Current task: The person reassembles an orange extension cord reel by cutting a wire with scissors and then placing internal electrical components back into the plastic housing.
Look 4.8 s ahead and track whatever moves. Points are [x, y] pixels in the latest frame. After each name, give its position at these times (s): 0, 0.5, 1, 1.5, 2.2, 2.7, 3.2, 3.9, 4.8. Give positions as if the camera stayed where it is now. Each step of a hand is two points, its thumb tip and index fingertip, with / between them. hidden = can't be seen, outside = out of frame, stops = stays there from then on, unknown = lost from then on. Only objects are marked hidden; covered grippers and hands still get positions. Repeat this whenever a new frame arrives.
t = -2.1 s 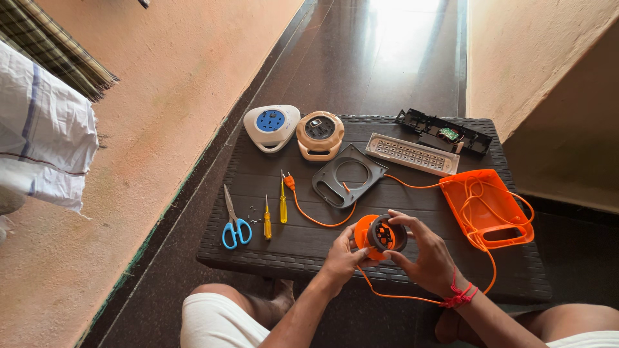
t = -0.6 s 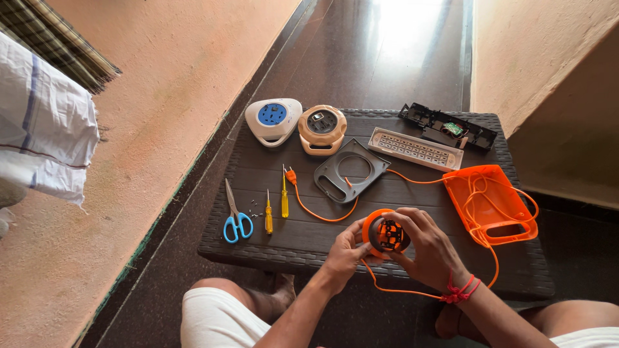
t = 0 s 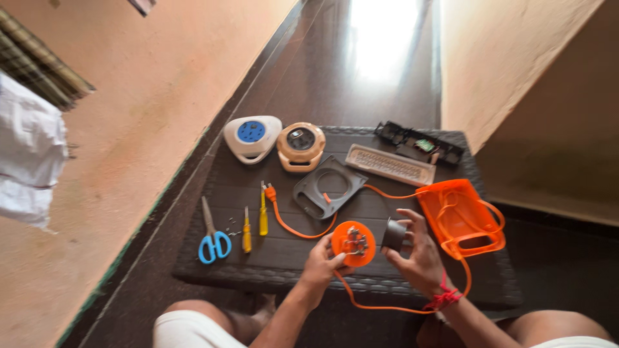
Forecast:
orange round reel disc: [353, 244] [363, 244] [366, 250] [360, 240] [359, 240] [362, 234] [362, 237] [366, 236] [365, 244]
black cylindrical reel hub: [395, 235] [396, 232] [378, 237] [368, 244] [373, 242] [377, 237] [378, 241] [381, 241] [374, 248]
left hand: [345, 252]/[343, 232] [353, 253]/[354, 233] [358, 255]/[348, 225] [356, 249]/[357, 228] [369, 260]/[353, 225] [359, 246]/[358, 237] [357, 246]/[358, 250] [364, 256]/[364, 254] [360, 245]/[354, 229]
right hand: [382, 251]/[397, 212] [395, 247]/[408, 251] [382, 248]/[384, 246] [367, 268]/[373, 218] [372, 265]/[375, 218] [370, 260]/[384, 218] [368, 260]/[385, 222] [374, 261]/[388, 220] [367, 274]/[375, 224]

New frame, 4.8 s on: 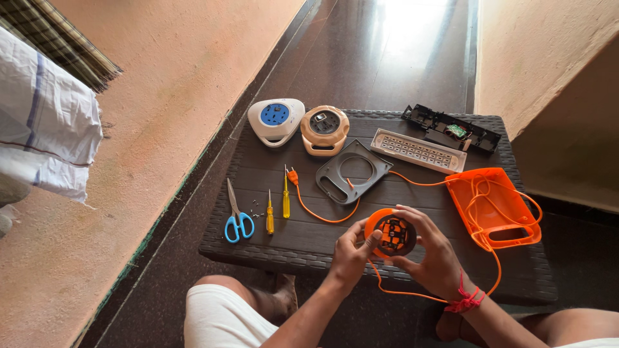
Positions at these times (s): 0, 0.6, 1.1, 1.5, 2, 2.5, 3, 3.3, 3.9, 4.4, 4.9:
orange round reel disc: [385, 231] [391, 241] [387, 233] [401, 228] [402, 263] [377, 239] [309, 213] [357, 227] [350, 224] [384, 260] [356, 227]
black cylindrical reel hub: [395, 235] [391, 235] [389, 230] [400, 226] [402, 256] [367, 239] [300, 212] [345, 225] [337, 226] [370, 256] [344, 225]
orange power cord with plug: [481, 233] [481, 233] [481, 233] [481, 233] [481, 233] [480, 232] [457, 219] [443, 195] [422, 207] [421, 211] [405, 212]
orange plastic housing with handle: [492, 208] [492, 208] [492, 208] [492, 208] [492, 208] [492, 208] [492, 208] [476, 200] [483, 202] stops
left hand: [381, 231]/[374, 216] [374, 230]/[379, 232] [376, 227]/[374, 228] [403, 240]/[397, 236] [394, 232]/[391, 231] [353, 213]/[371, 228] [274, 201]/[301, 202] [321, 206]/[357, 212] [311, 203]/[346, 202] [353, 230]/[381, 239] [330, 200]/[351, 211]
right hand: [387, 261]/[397, 211] [405, 229]/[394, 221] [408, 240]/[401, 222] [418, 233]/[403, 227] [414, 242]/[396, 233] [398, 239]/[384, 223] [456, 223]/[464, 228] [473, 177]/[454, 192] [429, 215]/[413, 222] [424, 223]/[422, 231] [433, 229]/[438, 223]

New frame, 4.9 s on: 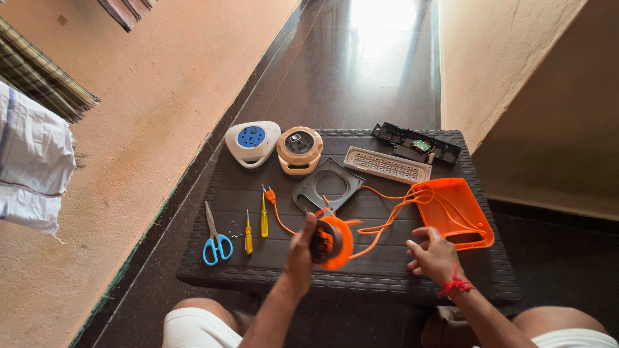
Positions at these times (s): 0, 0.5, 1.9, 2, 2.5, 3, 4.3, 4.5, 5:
orange round reel disc: [335, 243] [317, 240] [338, 234] [336, 229] [341, 224] [351, 213] [337, 250] [349, 277] [344, 279]
black cylindrical reel hub: [323, 241] [310, 237] [329, 235] [327, 229] [334, 223] [358, 215] [337, 256] [341, 280] [340, 289]
orange power cord with plug: [384, 225] [387, 217] [372, 220] [372, 218] [380, 207] [385, 206] [381, 204] [381, 209] [374, 216]
left hand: [309, 217]/[330, 226] [298, 213]/[312, 228] [315, 210]/[327, 226] [308, 206]/[327, 223] [310, 217]/[323, 218] [358, 228]/[344, 215] [315, 241]/[328, 247] [318, 260]/[332, 260] [328, 265]/[333, 273]
right hand: [410, 241]/[416, 235] [451, 226]/[456, 220] [376, 230]/[376, 238] [371, 227]/[371, 226] [357, 241]/[354, 215] [363, 227]/[364, 202] [355, 274]/[352, 244] [350, 295]/[350, 254] [366, 300]/[363, 270]

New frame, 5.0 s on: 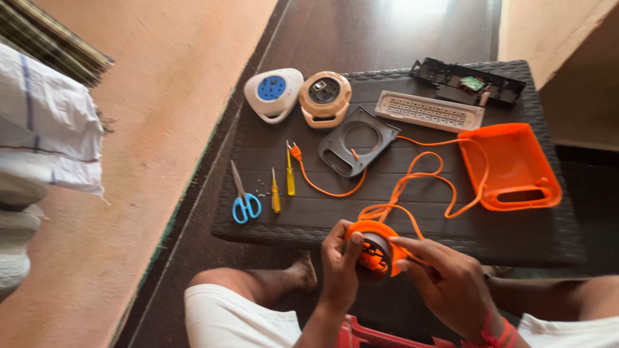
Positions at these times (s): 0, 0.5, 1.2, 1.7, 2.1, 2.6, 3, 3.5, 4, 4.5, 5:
orange round reel disc: [377, 246] [348, 234] [386, 222] [379, 242] [358, 237] [366, 237] [373, 231] [382, 223] [371, 229] [313, 208] [333, 218]
black cylindrical reel hub: [372, 256] [339, 237] [380, 220] [373, 248] [352, 243] [359, 243] [368, 236] [376, 228] [365, 237] [300, 214] [321, 224]
orange power cord with plug: [411, 178] [411, 184] [430, 173] [435, 179] [418, 197] [419, 193] [422, 192] [433, 185] [429, 186] [412, 186] [395, 185]
left hand: [358, 232]/[364, 239] [309, 228]/[335, 224] [363, 236]/[373, 235] [359, 211]/[367, 228] [325, 212]/[347, 223] [327, 228]/[356, 226] [333, 217]/[357, 218] [374, 215]/[373, 196] [384, 224]/[364, 207] [273, 192]/[296, 191] [302, 195]/[320, 202]
right hand: [401, 269]/[398, 237] [375, 264]/[371, 236] [391, 227]/[396, 203] [379, 261]/[377, 227] [383, 254]/[364, 228] [365, 248]/[368, 217] [382, 237]/[379, 214] [385, 238]/[386, 204] [379, 250]/[376, 216] [417, 238]/[421, 225] [419, 222]/[420, 205]

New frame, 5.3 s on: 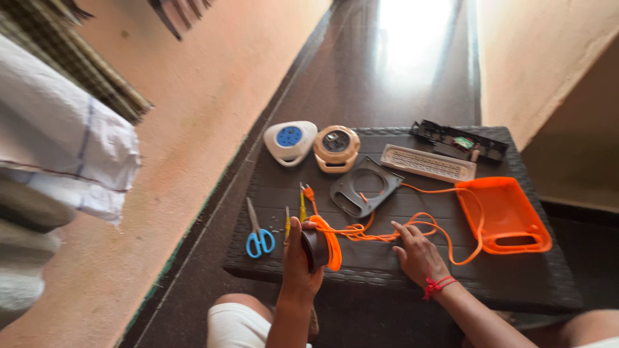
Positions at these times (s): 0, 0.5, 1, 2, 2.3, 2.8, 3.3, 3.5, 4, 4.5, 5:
orange round reel disc: [326, 243] [234, 243] [334, 246] [379, 256] [371, 254] [375, 256] [396, 239] [402, 253] [367, 251] [380, 253] [379, 256]
black cylindrical reel hub: [314, 248] [222, 251] [325, 250] [371, 260] [362, 255] [366, 256] [393, 240] [396, 258] [360, 258] [373, 258] [374, 261]
orange power cord with plug: [401, 230] [416, 206] [428, 223] [459, 218] [456, 217] [454, 217] [462, 213] [462, 215] [449, 215] stops
left hand: [291, 224]/[311, 228] [188, 248]/[210, 235] [315, 230]/[323, 233] [347, 235]/[362, 247] [335, 237]/[352, 238] [339, 253]/[346, 249] [369, 244]/[366, 229] [380, 236]/[391, 245] [330, 224]/[351, 237] [343, 244]/[366, 243] [352, 226]/[369, 238]
right hand: [397, 247]/[394, 224] [464, 200]/[460, 200] [430, 223]/[434, 221] [387, 280]/[385, 243] [382, 284]/[380, 252] [390, 268]/[384, 242] [407, 240]/[403, 219] [406, 248]/[393, 231] [381, 278]/[381, 250] [381, 266]/[384, 234] [382, 273]/[383, 245]

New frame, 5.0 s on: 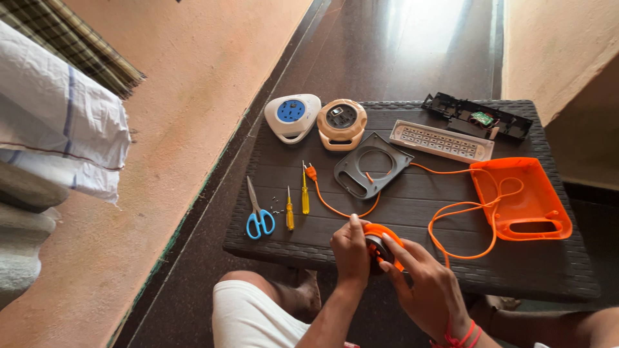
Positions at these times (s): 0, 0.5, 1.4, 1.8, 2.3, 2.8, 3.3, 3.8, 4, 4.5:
orange round reel disc: [382, 246] [369, 240] [374, 239] [370, 242] [384, 250] [376, 244] [377, 239] [374, 241] [366, 240] [376, 234]
black cylindrical reel hub: [376, 251] [362, 247] [369, 247] [362, 247] [378, 257] [369, 251] [372, 246] [368, 249] [361, 248] [371, 244]
orange power cord with plug: [462, 206] [472, 219] [467, 218] [469, 219] [467, 218] [488, 232] [491, 242] [491, 237] [487, 239] [486, 245]
left hand: [353, 214]/[372, 227] [328, 230]/[355, 229] [335, 214]/[358, 228] [327, 233]/[357, 234] [362, 211]/[373, 233] [338, 213]/[361, 230] [338, 230]/[365, 230] [345, 211]/[362, 228] [331, 219]/[350, 223] [340, 230]/[364, 228]
right hand: [385, 266]/[387, 236] [376, 275]/[384, 233] [377, 265]/[384, 235] [372, 272]/[380, 235] [390, 264]/[375, 233] [386, 275]/[388, 244] [385, 249]/[379, 221] [378, 262]/[378, 234] [382, 268]/[376, 237] [384, 249]/[377, 222]

